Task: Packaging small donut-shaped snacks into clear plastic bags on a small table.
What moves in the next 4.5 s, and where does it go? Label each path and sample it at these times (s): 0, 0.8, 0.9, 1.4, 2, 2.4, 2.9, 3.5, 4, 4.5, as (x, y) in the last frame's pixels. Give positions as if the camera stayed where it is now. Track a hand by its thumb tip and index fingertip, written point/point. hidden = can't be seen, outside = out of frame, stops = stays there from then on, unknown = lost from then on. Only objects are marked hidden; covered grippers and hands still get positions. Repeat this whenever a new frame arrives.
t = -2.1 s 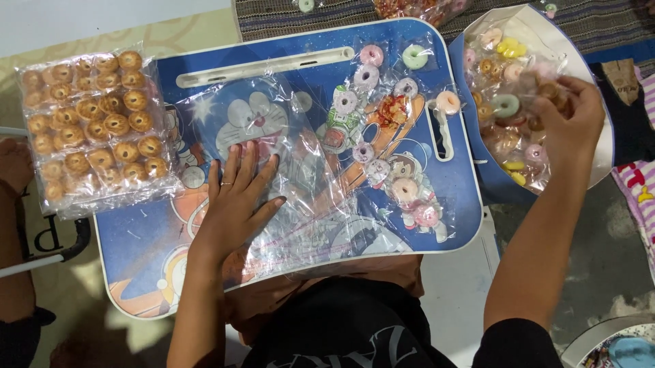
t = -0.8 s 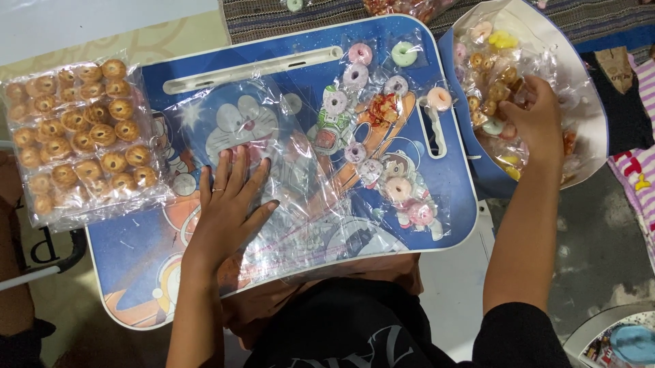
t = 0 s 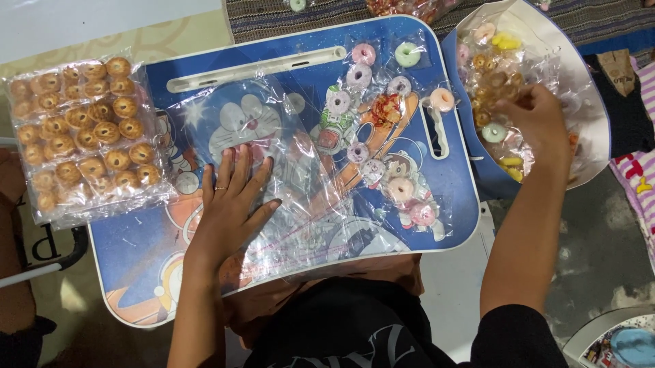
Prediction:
clear packet of brown cookies: (499, 86) (525, 74) (494, 100) (516, 97) (566, 128) (563, 121) stops
small packet of red snacks: hidden hidden hidden hidden (487, 122) (487, 122) (485, 120) (517, 99) hidden hidden
right hand: (496, 108)/(506, 101) (529, 86)/(542, 75) (501, 106)/(508, 101) (505, 112)/(533, 92) (568, 125)/(599, 114) (487, 124)/(493, 108) (477, 124)/(483, 118) (525, 103)/(534, 82) (523, 88)/(530, 85) unknown

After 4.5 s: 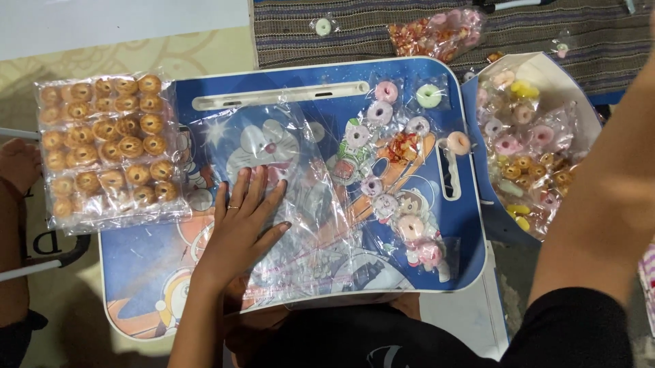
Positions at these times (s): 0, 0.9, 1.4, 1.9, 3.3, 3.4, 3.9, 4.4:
clear packet of red-orange snacks: hidden hidden (542, 191) (542, 191) (542, 191) (542, 191) (553, 172) (563, 154)

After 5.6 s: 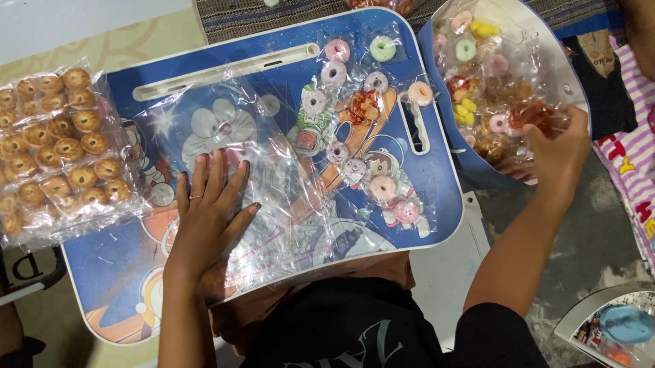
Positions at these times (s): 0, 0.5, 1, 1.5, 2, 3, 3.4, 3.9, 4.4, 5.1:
clear packet of red-orange snacks: (533, 116) (528, 135) (507, 138) (556, 108) (550, 104) hidden hidden hidden hidden hidden
right hand: (530, 130)/(557, 107) (559, 127)/(585, 110) (490, 146)/(521, 122) (562, 111)/(566, 101) (556, 99)/(560, 98) (459, 83)/(449, 71) (496, 124)/(506, 105) (478, 118)/(476, 94) (477, 103)/(476, 85) (532, 113)/(548, 89)

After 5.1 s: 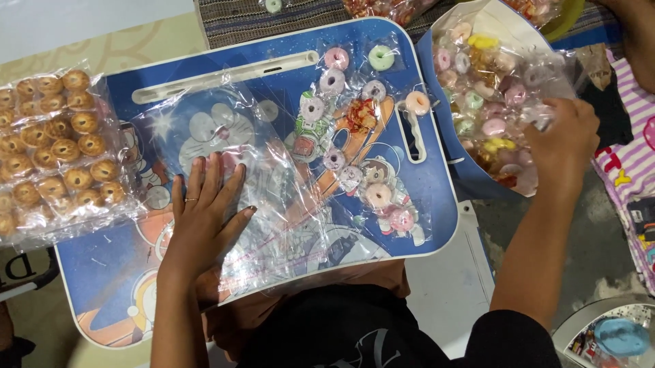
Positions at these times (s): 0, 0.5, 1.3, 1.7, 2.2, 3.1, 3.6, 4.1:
right hand: (526, 125)/(542, 102) (474, 113)/(467, 103) (463, 122)/(451, 92) (458, 114)/(450, 90) (455, 132)/(451, 107) (457, 127)/(449, 103) (513, 93)/(522, 79) (529, 80)/(533, 74)

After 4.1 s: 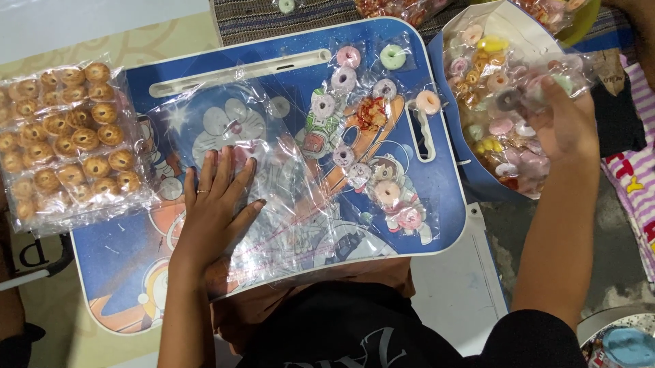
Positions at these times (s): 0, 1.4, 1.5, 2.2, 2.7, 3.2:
wrapped green and pink donut candies: (548, 86) (354, 132) stops
wrapped peach donut candy: hidden hidden hidden hidden (504, 78) (369, 94)
right hand: (541, 80)/(546, 74) (393, 125)/(395, 85) (446, 83)/(456, 48) (466, 126)/(463, 106) (495, 87)/(509, 93) (369, 94)/(378, 70)

